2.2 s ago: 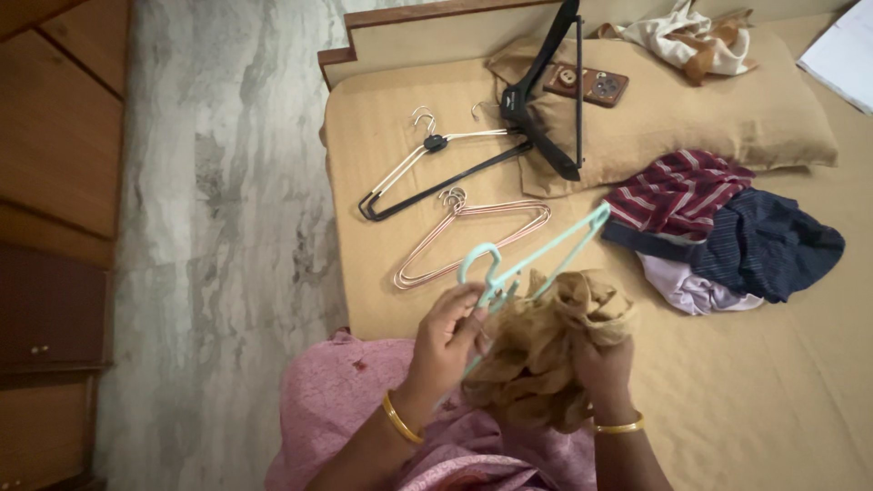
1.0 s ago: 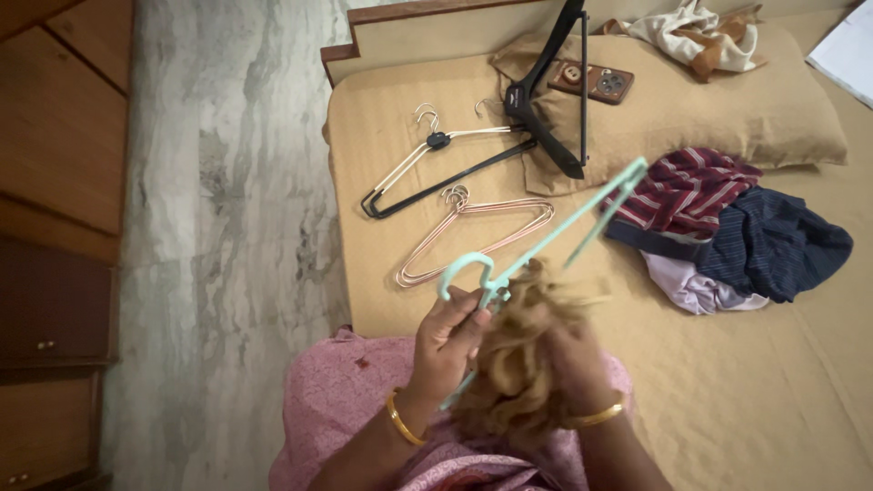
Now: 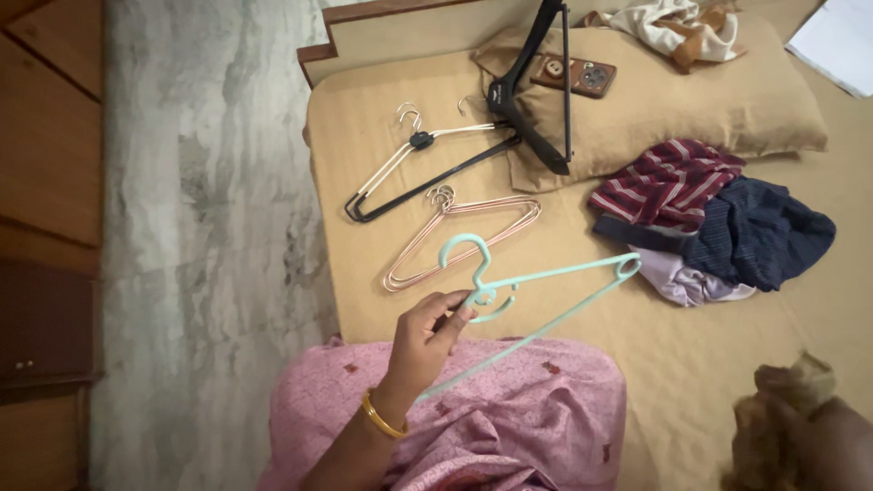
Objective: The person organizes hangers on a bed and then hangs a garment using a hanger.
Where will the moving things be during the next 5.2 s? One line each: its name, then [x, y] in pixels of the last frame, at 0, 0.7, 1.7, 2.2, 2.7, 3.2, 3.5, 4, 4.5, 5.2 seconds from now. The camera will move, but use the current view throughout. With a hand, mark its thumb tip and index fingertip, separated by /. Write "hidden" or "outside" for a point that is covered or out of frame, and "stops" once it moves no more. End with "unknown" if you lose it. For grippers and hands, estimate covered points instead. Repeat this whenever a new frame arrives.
mint green plastic hanger: [518, 303] [469, 269] [370, 259] [524, 231] [751, 270] [766, 309] [859, 312] [634, 202] [672, 223] [638, 232]
khaki garment: [780, 423] [705, 438] stops
maroon striped polo shirt: [664, 188] [664, 188] [684, 204] [628, 254] [639, 246] [657, 243] [623, 279] [542, 333] [438, 362] [471, 344]
navy pinstriped garment: [761, 232] [761, 232] [723, 260] [660, 240] stops
lavender garment: [685, 282] [685, 282] [676, 280] [623, 276] stops
left hand: [469, 311]/[474, 292] [421, 308]/[422, 284] [329, 292]/[325, 266] [476, 290]/[485, 261] [565, 290]/[578, 271] [580, 264]/[583, 263] [568, 266]/[594, 275] [531, 325]/[574, 325] [422, 328]/[485, 316] [439, 317]/[484, 316]
right hand: [773, 396]/[804, 414] [674, 230]/[682, 220] [736, 207]/[754, 187] [481, 401]/[524, 277] [693, 322]/[682, 307] [639, 333]/[650, 296] [666, 290]/[680, 265] [618, 251]/[617, 242] [678, 248]/[716, 236] [505, 320]/[507, 305]

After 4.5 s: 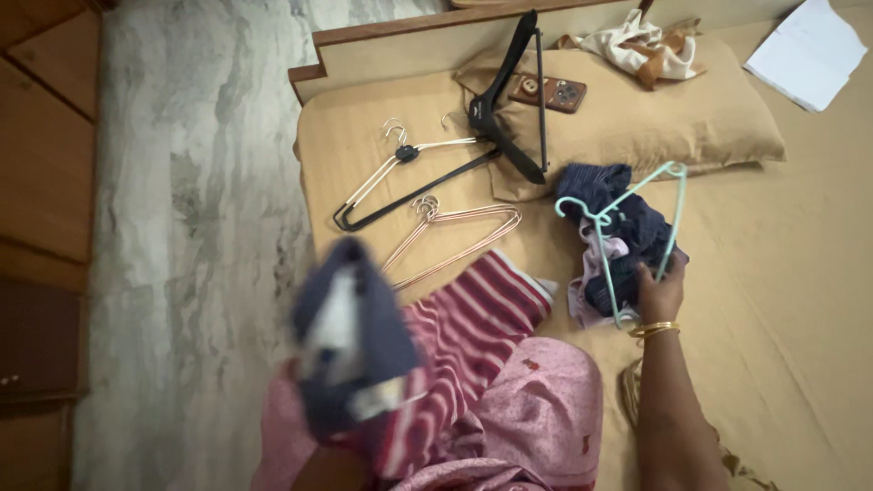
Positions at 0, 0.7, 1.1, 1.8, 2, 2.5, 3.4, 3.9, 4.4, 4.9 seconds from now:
mint green plastic hanger: [633, 235] [595, 238] stops
maroon striped polo shirt: [416, 355] [448, 344] [443, 344] [445, 355] [446, 356] [446, 359] [450, 356] [454, 360] [450, 364] [447, 362]
left hand: [401, 327]/[461, 317] [418, 320]/[461, 321] [471, 331]/[454, 292] [488, 338]/[475, 321] [490, 337]/[467, 324] [482, 340]/[478, 326] [470, 333]/[464, 328] [467, 329]/[460, 312] [468, 330]/[459, 323] [474, 328]/[460, 305]
right hand: [641, 258]/[674, 247] [481, 324]/[483, 310] [490, 312]/[491, 299] [500, 319]/[501, 312] [495, 332]/[495, 329] [493, 335]/[491, 335] [493, 335]/[494, 331] [492, 335]/[494, 331] [479, 335]/[482, 329] [484, 322]/[483, 315]

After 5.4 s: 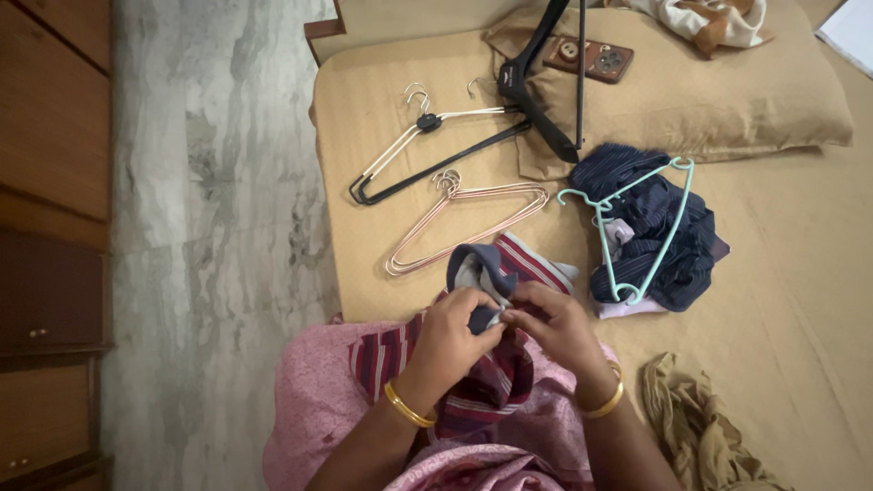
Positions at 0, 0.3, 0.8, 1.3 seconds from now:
left hand: [501, 322]/[488, 303] [506, 333]/[489, 317] [483, 311]/[479, 300] [502, 313]/[482, 301]

